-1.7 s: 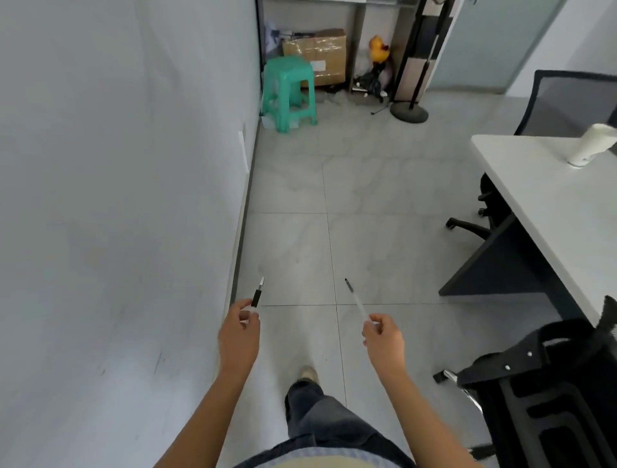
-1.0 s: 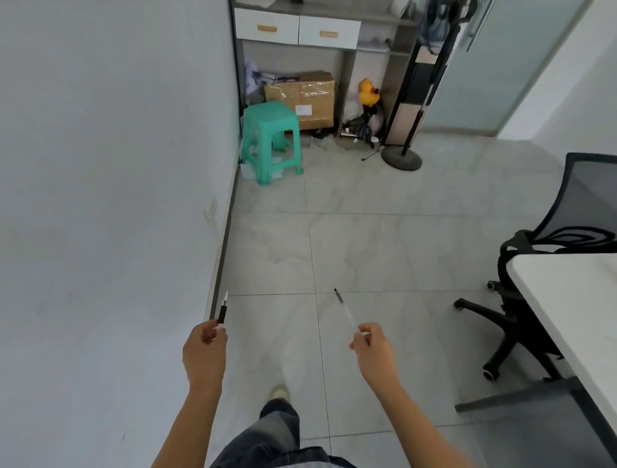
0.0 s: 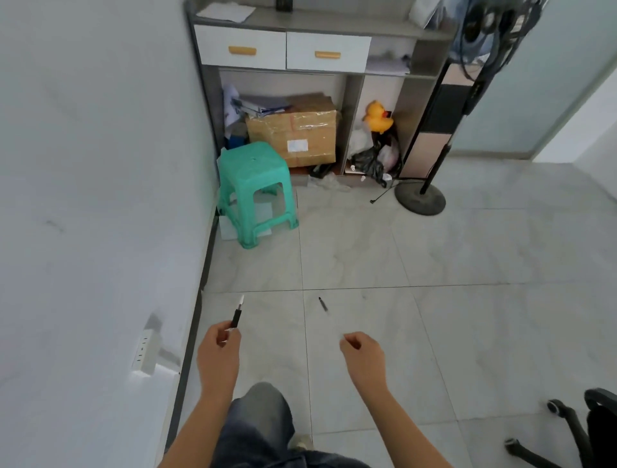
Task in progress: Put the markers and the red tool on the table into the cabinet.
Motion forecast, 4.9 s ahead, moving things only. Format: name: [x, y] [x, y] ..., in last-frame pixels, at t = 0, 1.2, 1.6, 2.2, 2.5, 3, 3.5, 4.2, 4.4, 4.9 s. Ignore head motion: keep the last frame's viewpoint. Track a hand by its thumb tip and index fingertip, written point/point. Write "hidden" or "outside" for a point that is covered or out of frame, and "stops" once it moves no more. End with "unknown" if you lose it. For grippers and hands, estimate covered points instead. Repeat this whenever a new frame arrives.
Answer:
clear pen with black grip: [233, 324] [279, 129] [285, 61] outside outside outside outside outside outside hidden
slim white pen with black tip: [331, 318] [338, 125] [357, 76] [321, 7] outside outside outside outside outside hidden
left hand: [235, 329]/[236, 322] [282, 117]/[282, 118] [294, 47]/[289, 48] outside outside outside [280, 10]/[273, 14] [279, 13]/[274, 14] [303, 9]/[301, 10] [374, 83]/[376, 87]
right hand: [344, 340]/[339, 347] [339, 121]/[337, 119] [350, 68]/[352, 64] outside outside outside outside [316, 7]/[317, 5] [334, 24]/[334, 27] [396, 106]/[400, 112]

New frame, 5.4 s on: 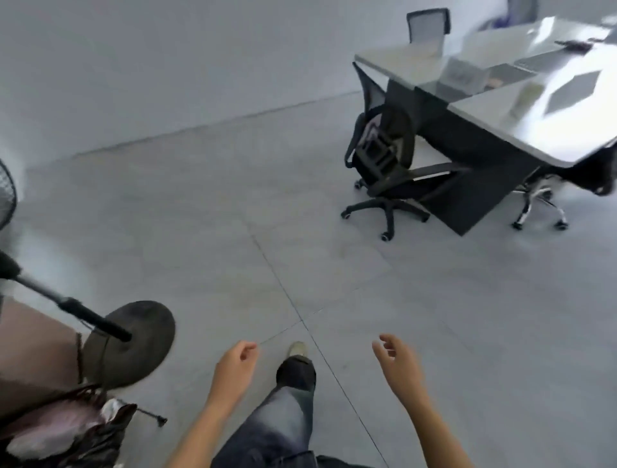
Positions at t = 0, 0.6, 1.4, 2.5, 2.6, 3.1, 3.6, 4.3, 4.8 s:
left hand: [256, 351]/[258, 350] [359, 233]/[361, 235] outside outside outside outside outside outside outside
right hand: [373, 343]/[378, 335] [443, 271]/[454, 269] outside outside outside outside outside outside outside

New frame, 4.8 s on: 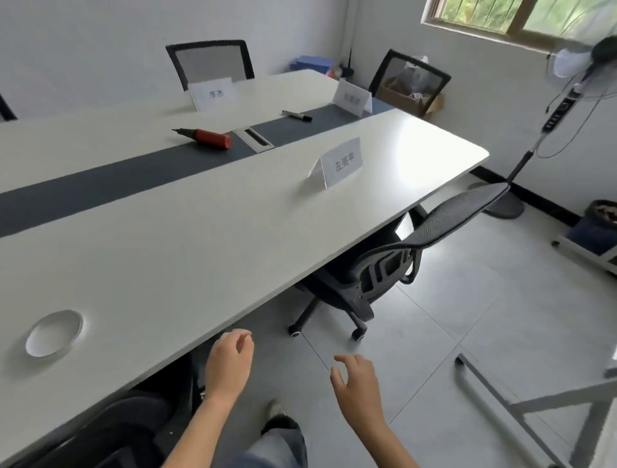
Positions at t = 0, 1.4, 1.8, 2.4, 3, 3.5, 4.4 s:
red hand pump with black nozzle: [205, 138] [205, 138] [206, 137] [201, 149] [190, 199] [175, 370] outside
white marker with black cap: [297, 116] [297, 116] [297, 116] [292, 118] [236, 155] [207, 293] outside
left hand: [245, 336]/[252, 336] [224, 151]/[212, 150] [223, 129]/[204, 133] [219, 144]/[197, 135] [217, 187]/[184, 195] [218, 337]/[174, 370] outside
right hand: [334, 362]/[332, 350] [296, 126]/[296, 125] [296, 137]/[299, 123] [297, 121]/[299, 122] [240, 156]/[241, 160] [217, 297]/[215, 294] outside

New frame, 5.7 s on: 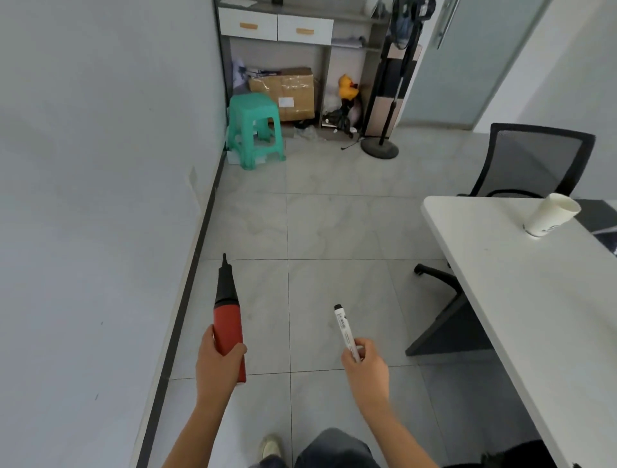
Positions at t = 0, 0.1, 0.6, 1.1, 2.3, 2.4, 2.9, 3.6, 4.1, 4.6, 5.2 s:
red hand pump with black nozzle: [228, 317] [243, 307] [274, 196] [285, 170] [309, 76] [307, 78] [282, 58] [284, 9] outside outside outside
white marker with black cap: [348, 338] [349, 322] [358, 188] [344, 161] [343, 72] [337, 75] [322, 54] [316, 21] [296, 0] outside [276, 0]
left hand: [244, 346]/[222, 323] [256, 331]/[234, 309] [287, 211]/[268, 200] [296, 177]/[280, 175] [315, 82]/[304, 78] [314, 83]/[302, 80] [289, 64]/[279, 61] [288, 16]/[279, 8] [277, 3]/outside [266, 1]/outside [268, 2]/outside
right hand: [346, 350]/[347, 348] [346, 336]/[347, 335] [354, 202]/[357, 199] [343, 175]/[344, 172] [343, 81]/[343, 80] [337, 85]/[337, 84] [322, 63]/[322, 62] [315, 27]/[315, 28] [296, 3]/[295, 3] [278, 3]/[278, 3] [278, 1]/[277, 4]

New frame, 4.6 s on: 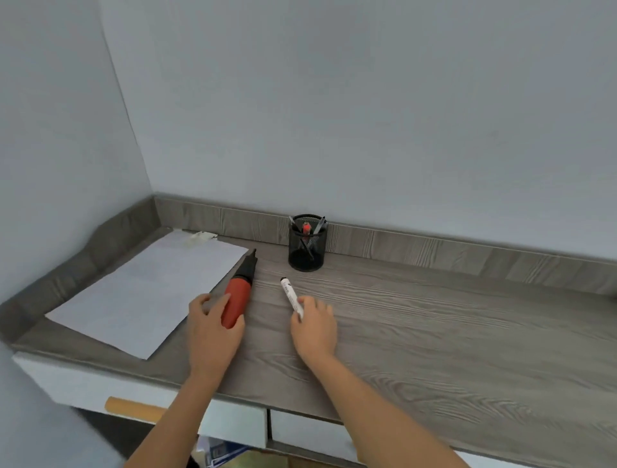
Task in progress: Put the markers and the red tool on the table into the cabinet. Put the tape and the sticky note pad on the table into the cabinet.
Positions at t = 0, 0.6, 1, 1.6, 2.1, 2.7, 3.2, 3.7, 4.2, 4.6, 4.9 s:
left hand: [240, 318]/[228, 295] [249, 317]/[238, 297] [249, 314]/[231, 296] outside unknown
right hand: [297, 309]/[299, 296] [296, 298]/[298, 294] [297, 322]/[312, 304] unknown

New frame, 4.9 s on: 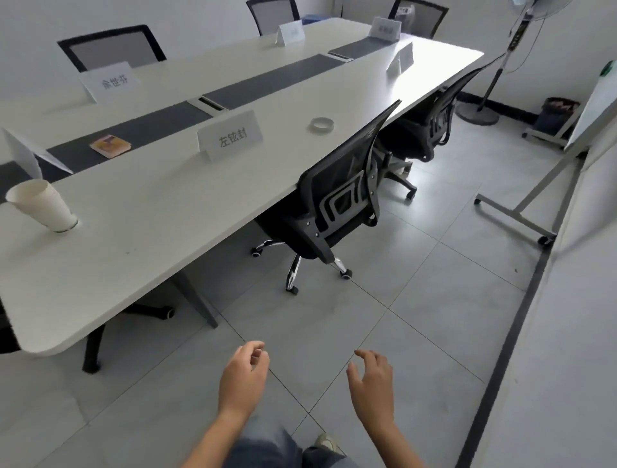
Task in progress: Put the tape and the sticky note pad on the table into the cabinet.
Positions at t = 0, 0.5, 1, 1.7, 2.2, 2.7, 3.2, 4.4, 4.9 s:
roll of white tape: [321, 124] [321, 124] [321, 124] [321, 124] [295, 137] [284, 144] [285, 145] [211, 174] [133, 317]
small pink and orange note pad: [111, 146] [111, 146] [111, 146] [111, 146] [111, 146] [111, 146] [111, 143] [147, 275] [81, 450]
left hand: [262, 350]/[265, 343] [226, 273]/[225, 269] [214, 198]/[205, 192] [221, 193]/[215, 195] [215, 186]/[212, 184] [151, 156]/[143, 156] [133, 143]/[102, 147] [167, 261]/[133, 284] [99, 424]/outside
right hand: [351, 361]/[354, 347] [310, 273]/[311, 265] [259, 169]/[262, 173] [308, 131]/[314, 121] [285, 142]/[287, 141] [269, 143]/[275, 148] [269, 146]/[277, 154] [214, 186]/[212, 184] [154, 332]/[149, 335]

